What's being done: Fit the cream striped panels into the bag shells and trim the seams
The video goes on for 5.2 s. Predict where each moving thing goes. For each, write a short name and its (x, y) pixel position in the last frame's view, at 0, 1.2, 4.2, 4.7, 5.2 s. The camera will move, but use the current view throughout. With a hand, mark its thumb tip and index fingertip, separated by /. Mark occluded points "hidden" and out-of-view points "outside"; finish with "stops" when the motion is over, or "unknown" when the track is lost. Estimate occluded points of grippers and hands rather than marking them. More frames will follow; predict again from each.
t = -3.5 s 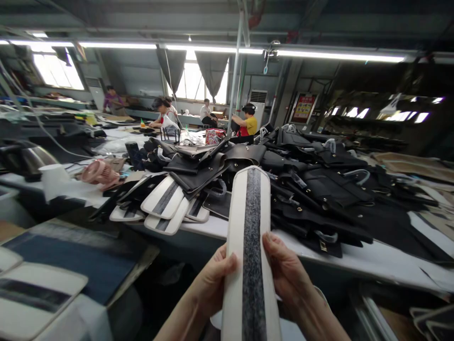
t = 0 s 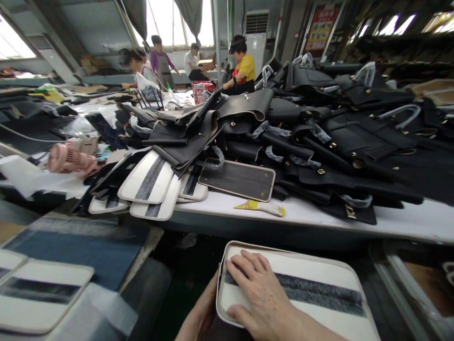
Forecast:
cream panel with dark stripe: (294, 292) (306, 292) (302, 279) (302, 282) (292, 283)
black bag shell with cream rim: hidden (299, 326) (304, 298) (303, 307) (291, 318)

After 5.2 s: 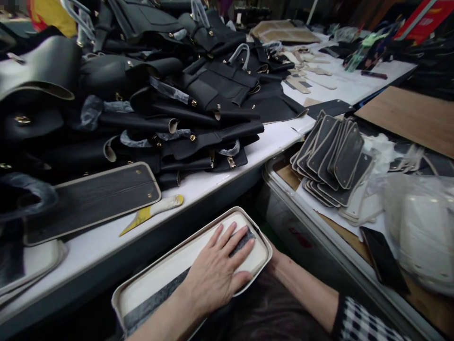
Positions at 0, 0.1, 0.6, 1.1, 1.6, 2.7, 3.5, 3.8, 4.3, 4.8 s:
cream panel with dark stripe: (189, 277) (191, 277) (191, 281) (187, 283) (194, 268) (193, 269) (183, 282) (183, 284) (185, 283) (189, 282)
black bag shell with cream rim: (202, 303) (205, 305) (200, 320) (202, 299) (206, 277) (204, 276) (198, 290) (195, 298) (196, 296) (196, 289)
left hand: (251, 276)/(256, 242) (252, 279)/(256, 243) (252, 283)/(255, 246) (252, 280)/(258, 245) (248, 274)/(256, 241) (245, 275)/(255, 241) (245, 283)/(255, 247) (247, 285)/(252, 245) (246, 286)/(251, 244) (245, 282)/(244, 233)

